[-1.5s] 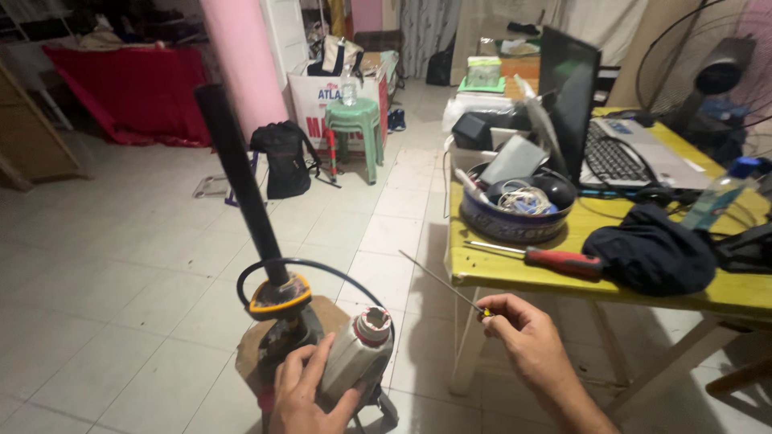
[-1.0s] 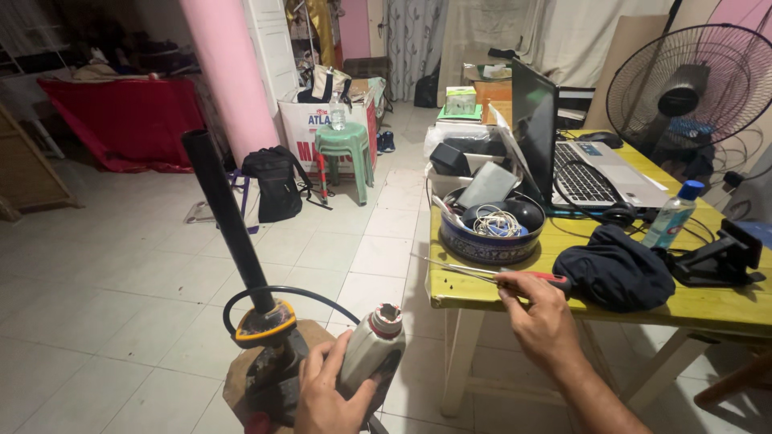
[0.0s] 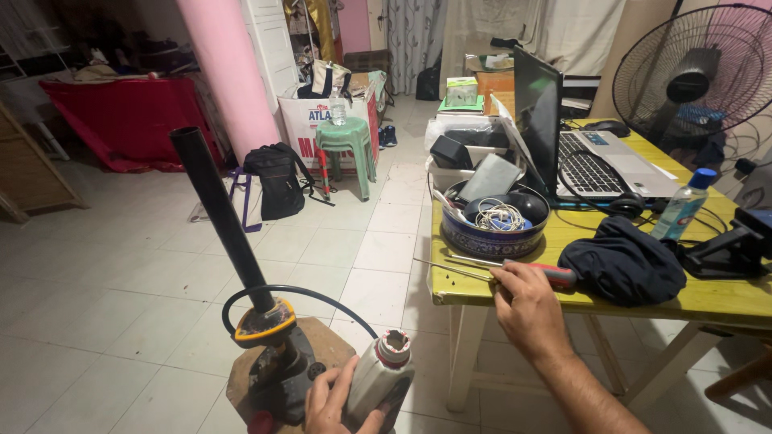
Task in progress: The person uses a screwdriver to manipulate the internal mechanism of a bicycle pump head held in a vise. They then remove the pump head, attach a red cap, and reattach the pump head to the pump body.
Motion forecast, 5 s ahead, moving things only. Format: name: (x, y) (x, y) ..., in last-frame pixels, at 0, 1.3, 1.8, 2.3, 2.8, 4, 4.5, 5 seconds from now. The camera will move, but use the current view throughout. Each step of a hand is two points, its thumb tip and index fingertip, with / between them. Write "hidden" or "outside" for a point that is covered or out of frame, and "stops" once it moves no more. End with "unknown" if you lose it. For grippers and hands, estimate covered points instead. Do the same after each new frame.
grey plastic oil bottle: (378, 386) (324, 426) outside outside outside outside outside outside
red bottle cap: (262, 423) (262, 423) (262, 423) (262, 423) (262, 423) (262, 423) (242, 426) (241, 429)
left hand: (378, 412)/(354, 358) outside/(298, 401) outside/(294, 420) outside/(266, 420) outside/(214, 432) outside outside outside
right hand: (497, 287)/(495, 270) (393, 360)/(392, 352) (376, 381)/(376, 373) (374, 383)/(372, 377) (364, 383)/(365, 378) (295, 410)/(296, 406) outside/(242, 407) outside/(249, 419)

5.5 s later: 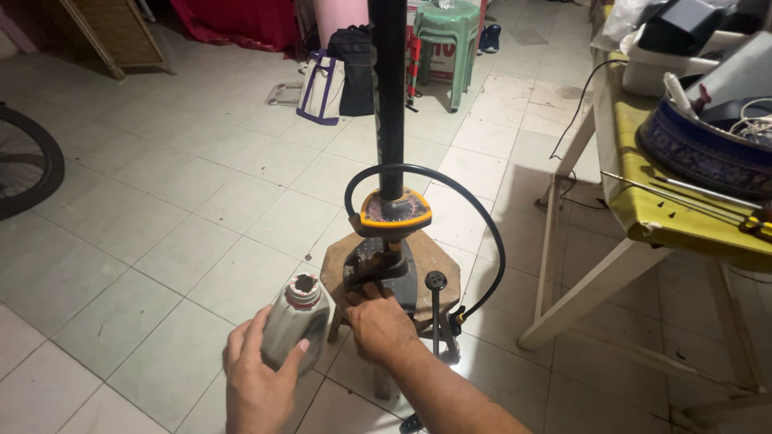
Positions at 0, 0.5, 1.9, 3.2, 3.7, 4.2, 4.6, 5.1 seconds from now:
grey plastic oil bottle: (296, 325) (295, 324) (336, 341) (385, 348) (392, 354) (393, 361) stops
red bottle cap: hidden hidden (424, 322) (444, 324) (445, 342) (446, 350) stops
left hand: (302, 346)/(267, 308) (302, 340)/(267, 304) (340, 362)/(312, 316) (378, 382)/(368, 320) (385, 387)/(377, 325) (385, 395)/(380, 331) (384, 396)/(378, 334) (388, 398)/(383, 329)
right hand: (363, 328)/(344, 305) (355, 328)/(350, 307) (410, 332)/(420, 304) (450, 346)/(441, 301) (453, 360)/(441, 320) (445, 369)/(442, 326) (454, 366)/(435, 328) (447, 370)/(438, 325)

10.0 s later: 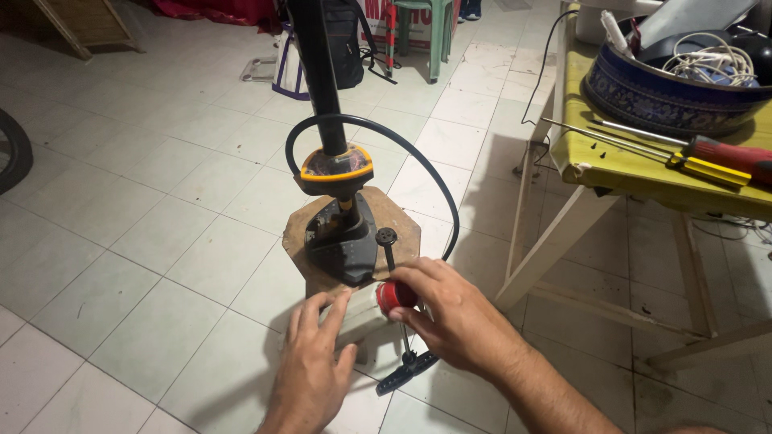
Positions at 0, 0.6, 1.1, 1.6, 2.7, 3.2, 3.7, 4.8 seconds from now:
right hand: (396, 316)/(390, 278) (394, 305)/(396, 273) (397, 315)/(384, 265) (400, 310)/(385, 269) (415, 318)/(390, 286) (388, 317)/(409, 279) (437, 308)/(408, 246) (400, 314)/(405, 264)

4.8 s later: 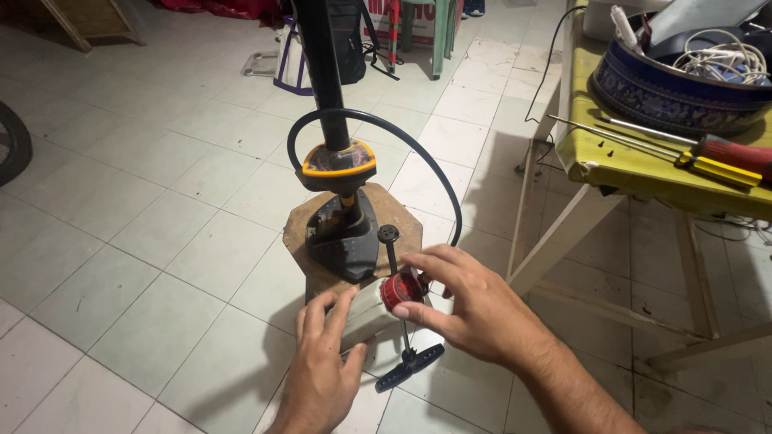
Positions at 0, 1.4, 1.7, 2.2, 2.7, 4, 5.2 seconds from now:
grey plastic oil bottle: (367, 315) (377, 325) (393, 321) (405, 313) (403, 306) stops
red bottle cap: (401, 293) (348, 266) (350, 275) (365, 278) stops
left hand: (362, 351)/(353, 283) (357, 330)/(340, 282) (346, 312)/(320, 256) (366, 262)/(343, 271) (369, 261)/(336, 284) (367, 253)/(334, 298) (370, 254)/(330, 295)
right hand: (402, 312)/(407, 261) (389, 338)/(393, 265) (399, 340)/(406, 282) (422, 335)/(423, 277) stops

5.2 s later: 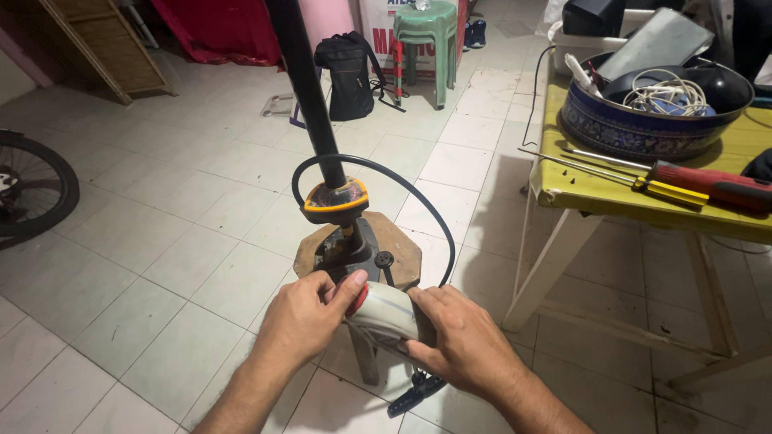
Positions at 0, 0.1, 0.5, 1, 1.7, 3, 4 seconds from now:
grey plastic oil bottle: (390, 319) (391, 320) (388, 322) (391, 327) (399, 327) (356, 346) (307, 356)
red bottle cap: (357, 299) (357, 299) (355, 300) (346, 298) (363, 274) (342, 305) (297, 339)
left hand: (360, 276)/(326, 314) (360, 276)/(326, 315) (361, 278)/(328, 315) (361, 285)/(330, 313) (377, 311)/(360, 268) (352, 346)/(336, 306) (305, 362)/(290, 336)
right hand: (413, 348)/(414, 293) (412, 348)/(413, 293) (411, 347)/(410, 296) (407, 352)/(406, 302) (401, 339)/(406, 287) (419, 320)/(420, 317) (411, 318)/(413, 317)

